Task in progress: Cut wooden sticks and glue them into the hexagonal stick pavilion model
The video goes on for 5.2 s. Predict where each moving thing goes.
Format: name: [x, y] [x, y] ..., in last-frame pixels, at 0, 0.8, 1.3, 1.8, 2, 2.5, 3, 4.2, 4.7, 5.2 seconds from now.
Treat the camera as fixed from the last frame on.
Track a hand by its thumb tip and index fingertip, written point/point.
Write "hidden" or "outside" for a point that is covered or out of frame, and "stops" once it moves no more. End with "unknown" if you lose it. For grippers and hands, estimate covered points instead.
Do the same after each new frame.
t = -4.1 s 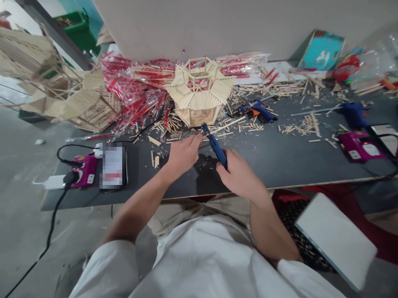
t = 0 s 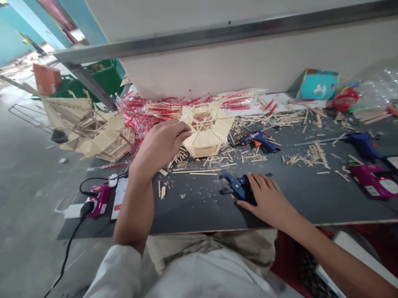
blue hot glue gun with orange trigger: [260, 140] [258, 110] [255, 82] [231, 95] [231, 96] [229, 98] [229, 98] [234, 94] [236, 91] [233, 94]
thin wooden stick: [191, 131] [174, 93] [179, 100] [192, 105] [192, 106] [192, 107] [192, 107] [173, 96] [196, 104] [198, 107]
left hand: [188, 133]/[189, 135] [184, 99]/[178, 102] [177, 93]/[175, 99] [185, 100]/[184, 107] [187, 99]/[185, 107] [187, 99]/[186, 108] [188, 100]/[186, 108] [180, 91]/[177, 103] [191, 106]/[194, 106] [191, 108]/[194, 109]

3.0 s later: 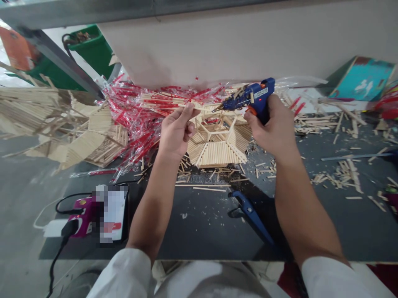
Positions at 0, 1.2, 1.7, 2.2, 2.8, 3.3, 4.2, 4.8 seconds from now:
blue hot glue gun with orange trigger: [254, 97] [262, 92] [269, 87] [261, 92] [261, 94] [259, 94] [263, 92] hidden
thin wooden stick: [202, 110] [176, 97] [210, 110] [211, 112] [211, 114] [211, 113] stops
left hand: [197, 100]/[193, 111] [187, 90]/[181, 106] [202, 112]/[207, 111] [202, 114]/[205, 114] [203, 116]/[206, 117] [202, 116]/[205, 118] [201, 113]/[206, 113] [208, 119]/[206, 108]
right hand: [245, 113]/[251, 106] [241, 114]/[254, 102] [249, 110]/[258, 99] [250, 110]/[255, 106] [241, 116]/[257, 105] [249, 112]/[255, 103] [255, 111]/[259, 105] unknown

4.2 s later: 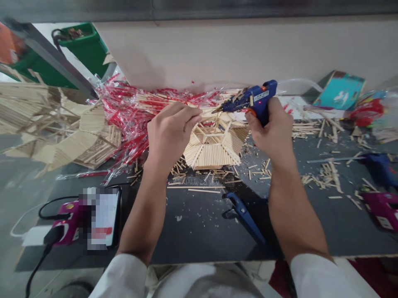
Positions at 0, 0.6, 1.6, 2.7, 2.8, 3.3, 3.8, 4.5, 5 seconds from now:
blue hot glue gun with orange trigger: [256, 98] hidden hidden [282, 150] stops
thin wooden stick: [206, 117] [206, 114] [230, 94] [204, 118] [203, 119] [202, 119] [204, 119] [211, 115] [216, 117]
left hand: [198, 115]/[203, 116] [204, 121]/[202, 111] [180, 93]/[184, 89] [188, 109]/[186, 113] [186, 109]/[186, 113] [187, 106]/[189, 111] [196, 99]/[197, 102] [210, 120]/[210, 118] [206, 119]/[208, 122]

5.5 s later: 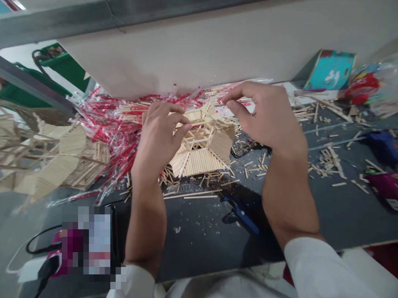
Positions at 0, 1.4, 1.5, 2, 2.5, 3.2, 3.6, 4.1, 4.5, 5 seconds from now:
thin wooden stick: [197, 123] [184, 128] [184, 126] [184, 128] [183, 128] [187, 129] [203, 123] [206, 122] stops
left hand: [188, 125]/[190, 128] [169, 121]/[171, 121] [174, 121]/[174, 120] [174, 125]/[175, 125] [175, 127]/[176, 125] [167, 122]/[173, 120] [193, 122]/[194, 121] [196, 124]/[199, 125] stops
right hand: [228, 105]/[221, 106] [193, 126]/[189, 125] [194, 127]/[189, 125] [194, 127]/[189, 126] [192, 127]/[189, 128] [202, 115]/[197, 110] [216, 116]/[213, 114] [211, 120]/[210, 119] [213, 120]/[213, 118] [215, 115]/[222, 124]

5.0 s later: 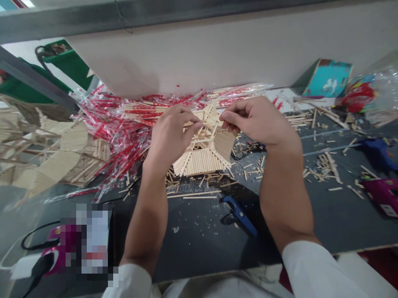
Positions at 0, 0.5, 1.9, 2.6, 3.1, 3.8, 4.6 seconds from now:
thin wooden stick: [208, 126] [195, 127] stops
left hand: [199, 123]/[200, 126] [184, 114]/[186, 117] [182, 126]/[174, 134] [182, 128]/[176, 132] [179, 128]/[177, 130] [171, 128]/[173, 128] [171, 126]/[172, 126]
right hand: [217, 116]/[223, 125] [219, 107]/[225, 115] [212, 117]/[219, 119] [210, 121]/[218, 122] [210, 119]/[218, 123] [216, 113]/[225, 122] [220, 125]/[216, 122]

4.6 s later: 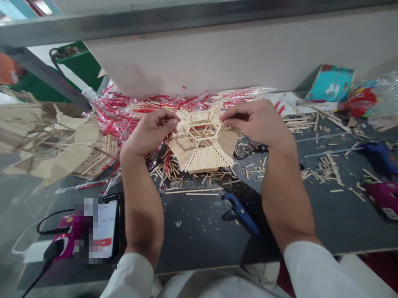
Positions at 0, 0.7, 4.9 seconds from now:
left hand: [178, 123]/[179, 123] [182, 128]/[182, 128] [172, 133]/[172, 132]
right hand: [224, 123]/[221, 121] [224, 123]/[224, 124] [271, 88]/[280, 93]

